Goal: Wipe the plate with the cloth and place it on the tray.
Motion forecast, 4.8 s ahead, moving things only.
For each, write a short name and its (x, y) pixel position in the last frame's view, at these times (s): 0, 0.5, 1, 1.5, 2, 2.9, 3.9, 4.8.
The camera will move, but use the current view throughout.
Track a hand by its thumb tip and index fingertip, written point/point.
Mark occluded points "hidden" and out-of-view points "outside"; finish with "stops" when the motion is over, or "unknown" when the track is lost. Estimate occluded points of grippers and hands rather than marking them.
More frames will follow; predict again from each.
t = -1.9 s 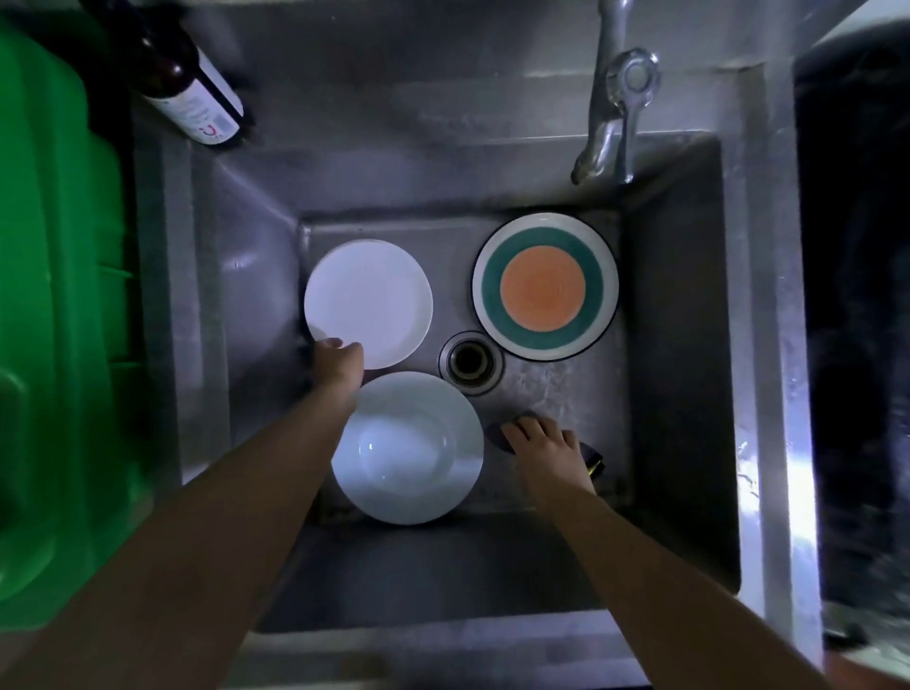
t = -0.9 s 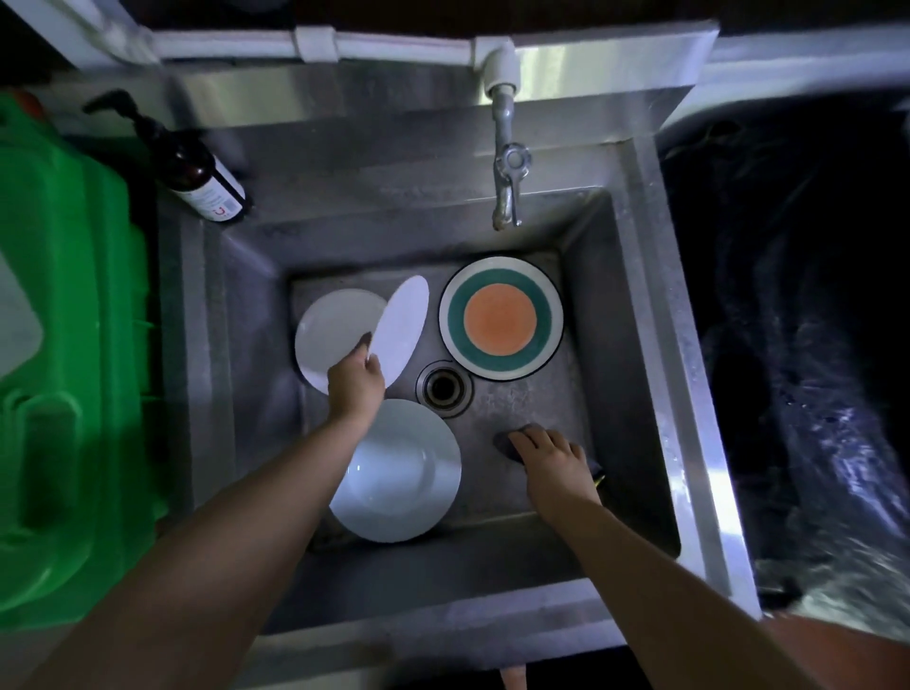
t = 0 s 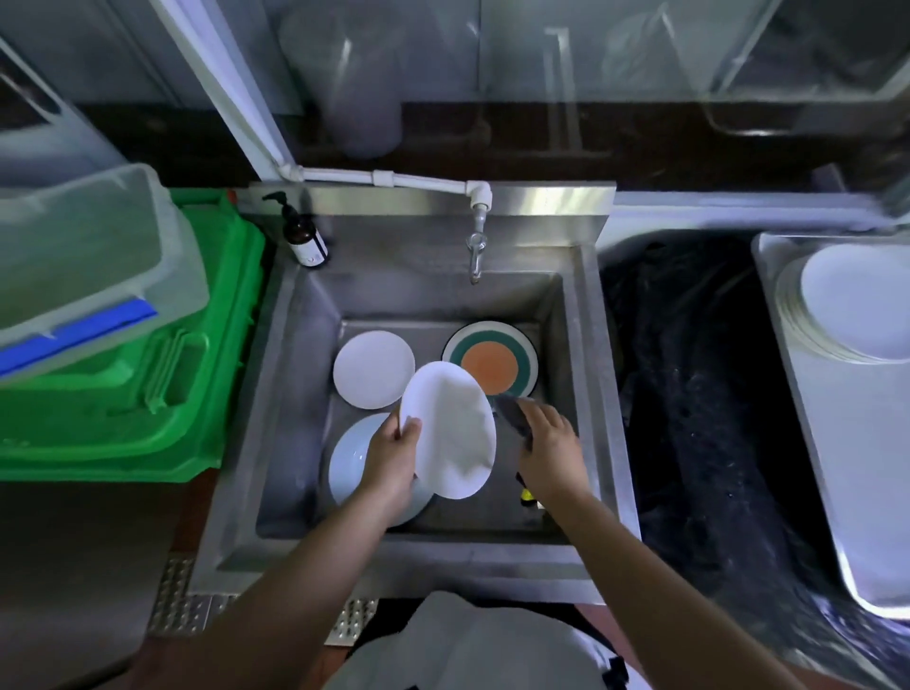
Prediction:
small white plate: (448, 428) (426, 365) (407, 321) (416, 334) (442, 341) (426, 344) (437, 346) (435, 349)
gray cloth with yellow trim: (520, 431) (512, 406) (504, 376) (512, 364) (426, 351) (454, 291) (425, 326) (459, 303)
left hand: (415, 414)/(424, 400) (384, 371)/(393, 340) (356, 334)/(367, 299) (352, 314)/(366, 299) (377, 319)/(417, 325) (376, 302)/(415, 304) (376, 301)/(416, 304) (381, 305)/(420, 310)
right hand: (530, 442)/(516, 401) (522, 427)/(515, 375) (515, 401)/(511, 346) (526, 390)/(521, 334) (390, 383)/(399, 332) (432, 305)/(430, 258) (410, 337)/(424, 284) (444, 290)/(451, 251)

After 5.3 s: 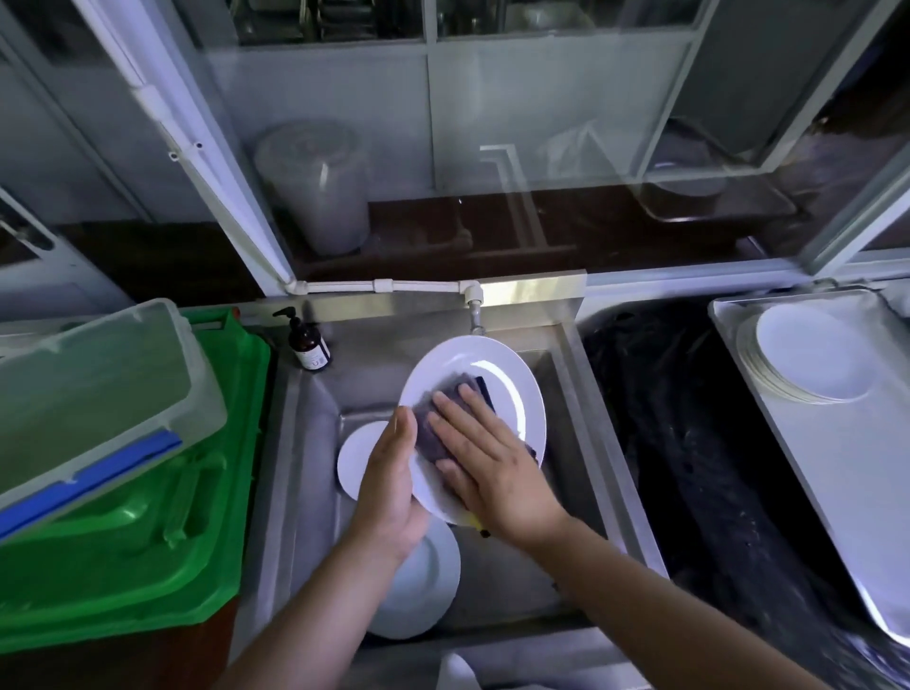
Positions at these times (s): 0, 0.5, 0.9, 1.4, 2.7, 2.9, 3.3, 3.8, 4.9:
small white plate: (472, 430) (453, 418) (443, 413) (454, 406) (471, 457) (480, 475) (490, 490) (475, 477) (429, 466)
gray cloth with yellow trim: (459, 430) (508, 419) (512, 423) (506, 452) (467, 463) (488, 436) (509, 440) (462, 495) (438, 502)
left hand: (423, 401)/(451, 395) (406, 395)/(434, 390) (387, 394)/(422, 386) (390, 394)/(423, 384) (412, 428)/(459, 428) (417, 431)/(455, 430) (434, 448)/(464, 446) (412, 438)/(453, 443) (359, 448)/(426, 448)
right hand: (444, 446)/(437, 406) (498, 413)/(505, 379) (500, 428)/(499, 396) (484, 476)/(477, 437) (451, 464)/(441, 428) (478, 422)/(474, 386) (499, 432)/(496, 389) (441, 496)/(422, 452) (415, 526)/(413, 474)

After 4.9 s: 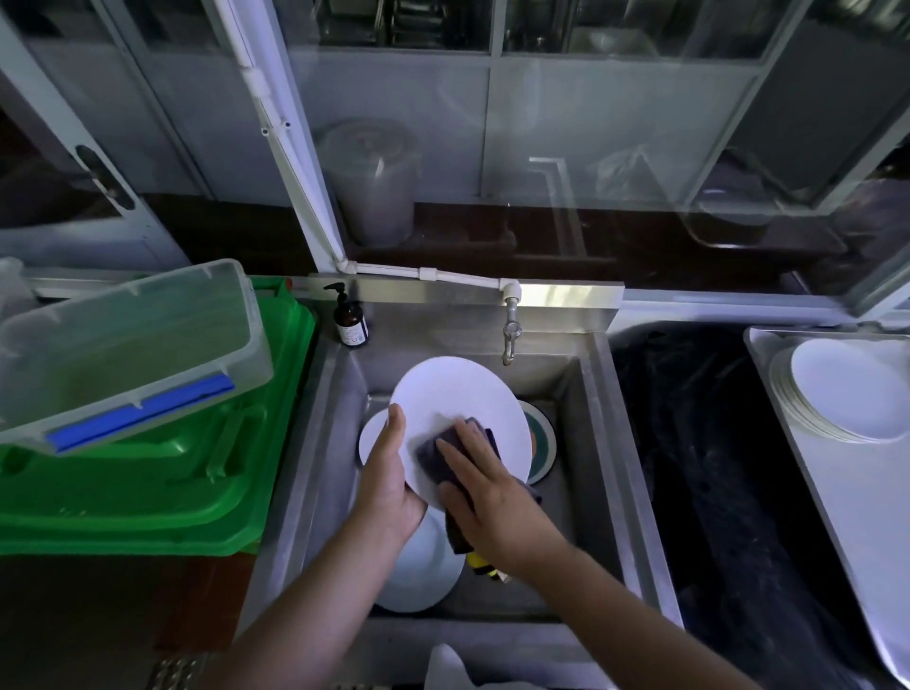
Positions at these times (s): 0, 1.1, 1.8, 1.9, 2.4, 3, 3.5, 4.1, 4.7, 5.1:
small white plate: (459, 432) (480, 463) (499, 465) (498, 450) (472, 422) (483, 468) (480, 453) (476, 438) (476, 439) (456, 415)
gray cloth with yellow trim: (464, 467) (508, 440) (490, 412) (477, 421) (532, 419) (472, 408) (501, 403) (504, 403) (517, 402) (453, 421)
left hand: (399, 406)/(459, 416) (480, 478)/(468, 483) (440, 394)/(503, 406) (425, 390)/(494, 403) (422, 396)/(466, 400) (439, 417)/(475, 425) (421, 410)/(471, 418) (426, 402)/(475, 408) (429, 405)/(469, 412) (408, 390)/(463, 397)
right hand: (441, 483)/(443, 439) (511, 460)/(494, 419) (472, 412)/(466, 388) (457, 434)/(446, 409) (519, 418)/(521, 389) (455, 395)/(448, 372) (491, 376)/(493, 346) (481, 404)/(489, 367) (514, 371)/(517, 349) (437, 443)/(434, 407)

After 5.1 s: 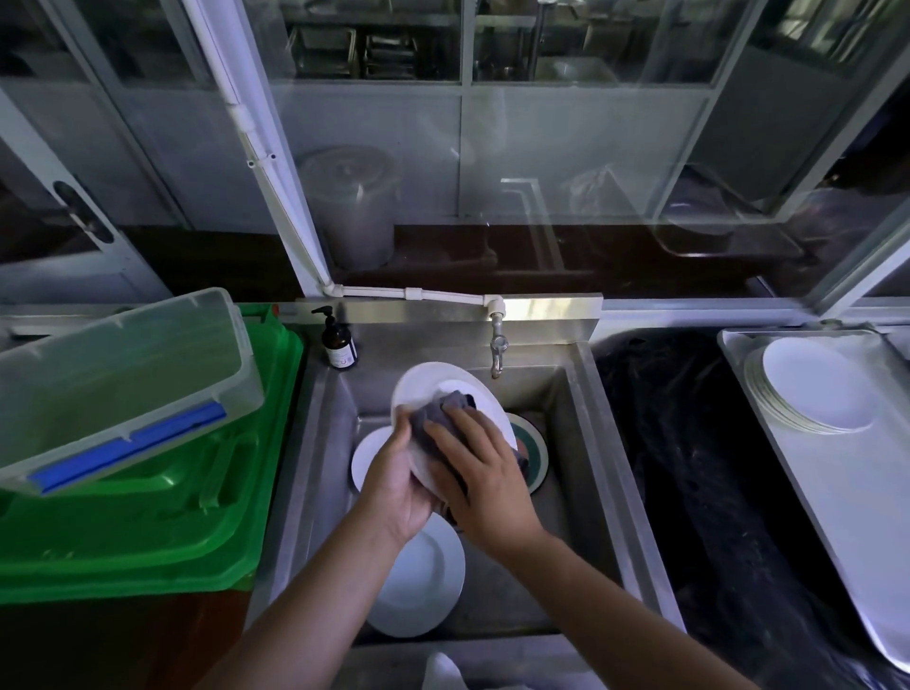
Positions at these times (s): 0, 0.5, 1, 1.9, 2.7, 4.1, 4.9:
small white plate: (452, 428) (475, 471) (441, 456) (480, 481) (484, 459) (757, 486) (787, 412)
gray cloth with yellow trim: (449, 434) (519, 430) (468, 453) (507, 407) (509, 459) (853, 523) outside
left hand: (404, 407)/(457, 411) (423, 437)/(466, 447) (396, 429)/(452, 434) (448, 434)/(461, 458) (419, 414)/(446, 435) (763, 511)/(744, 484) (800, 427)/(779, 400)
right hand: (435, 457)/(430, 421) (518, 412)/(517, 387) (453, 505)/(459, 449) (494, 430)/(496, 388) (493, 494)/(486, 465) (848, 559)/(825, 522) outside

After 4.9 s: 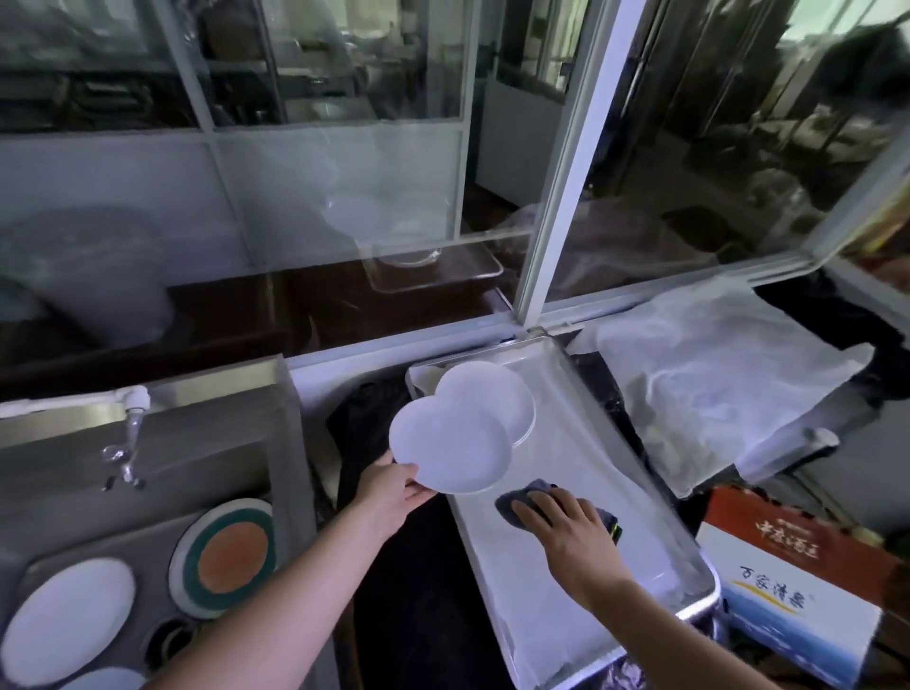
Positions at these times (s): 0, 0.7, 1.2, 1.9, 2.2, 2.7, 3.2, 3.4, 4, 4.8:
small white plate: (451, 444) (471, 416) (484, 402) stops
small white plate: (67, 620) (67, 620) (67, 620) (67, 620) (67, 620) (67, 620) (67, 620) (67, 620) (75, 617) (90, 592)
gray cloth with yellow trim: (547, 509) (579, 506) (575, 496) (496, 521) (328, 624) outside (110, 688) (124, 657) (128, 681) (179, 672)
left hand: (417, 474)/(411, 444) (457, 441)/(453, 433) (469, 409)/(466, 404) (389, 499)/(403, 501) (178, 658)/(186, 688) outside outside outside (24, 669)/(39, 669) (49, 622)/(62, 607)
right hand: (560, 565)/(521, 516) (589, 553)/(555, 510) (585, 538)/(553, 500) (510, 568)/(470, 526) (354, 680)/(311, 631) outside outside/(87, 685) outside/(104, 664) outside/(119, 678) outside/(167, 664)

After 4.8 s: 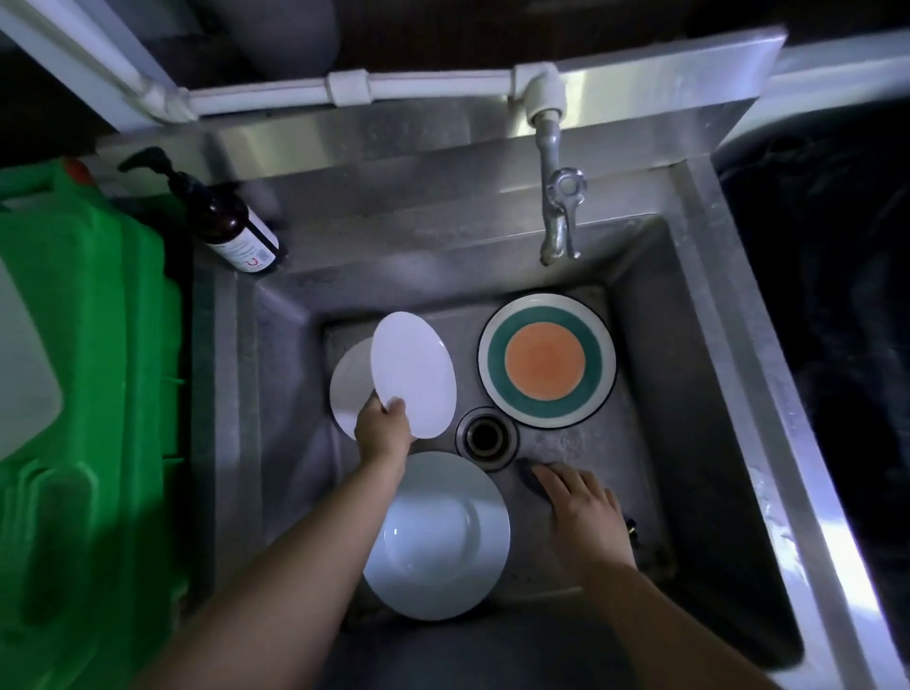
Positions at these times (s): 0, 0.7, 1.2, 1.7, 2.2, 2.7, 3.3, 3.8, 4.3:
small white plate: (414, 374) (530, 439) (553, 521) (632, 626) outside outside (605, 656) (630, 607) (673, 630)
gray cloth with yellow trim: (557, 491) (674, 537) (741, 625) outside (746, 676) (750, 674) (636, 600) (864, 537) outside
left hand: (397, 403)/(402, 389) (492, 509)/(477, 447) (503, 625)/(522, 565) outside/(556, 661) outside outside outside/(511, 647) outside/(576, 612) outside/(598, 603)
right hand: (555, 530)/(538, 477) (675, 572)/(642, 507) (744, 638)/(728, 571) outside (649, 688)/(711, 563) outside/(646, 548) (607, 648)/(607, 562) (781, 595)/(808, 376) outside/(623, 505)

